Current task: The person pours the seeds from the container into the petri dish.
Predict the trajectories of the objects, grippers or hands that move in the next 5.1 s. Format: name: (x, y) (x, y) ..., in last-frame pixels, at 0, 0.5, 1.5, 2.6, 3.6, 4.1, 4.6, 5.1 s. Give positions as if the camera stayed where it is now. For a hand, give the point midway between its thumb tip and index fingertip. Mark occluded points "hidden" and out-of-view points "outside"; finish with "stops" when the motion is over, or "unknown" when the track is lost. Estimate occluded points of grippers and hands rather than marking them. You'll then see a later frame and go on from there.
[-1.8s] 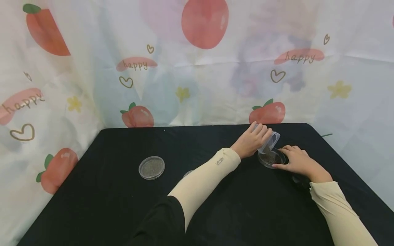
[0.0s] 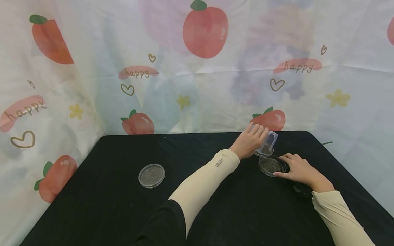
clear square plastic seed container: (267, 141) (251, 138) (222, 145) stops
left hand: (270, 137) (252, 138) (224, 143) (233, 133) (272, 138) (266, 143) stops

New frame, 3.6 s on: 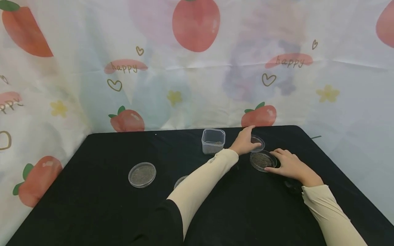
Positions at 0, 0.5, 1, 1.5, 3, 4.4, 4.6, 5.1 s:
left hand: (264, 134) (258, 139) (255, 140) (258, 141) (251, 148) (255, 136) (258, 136) (265, 141)

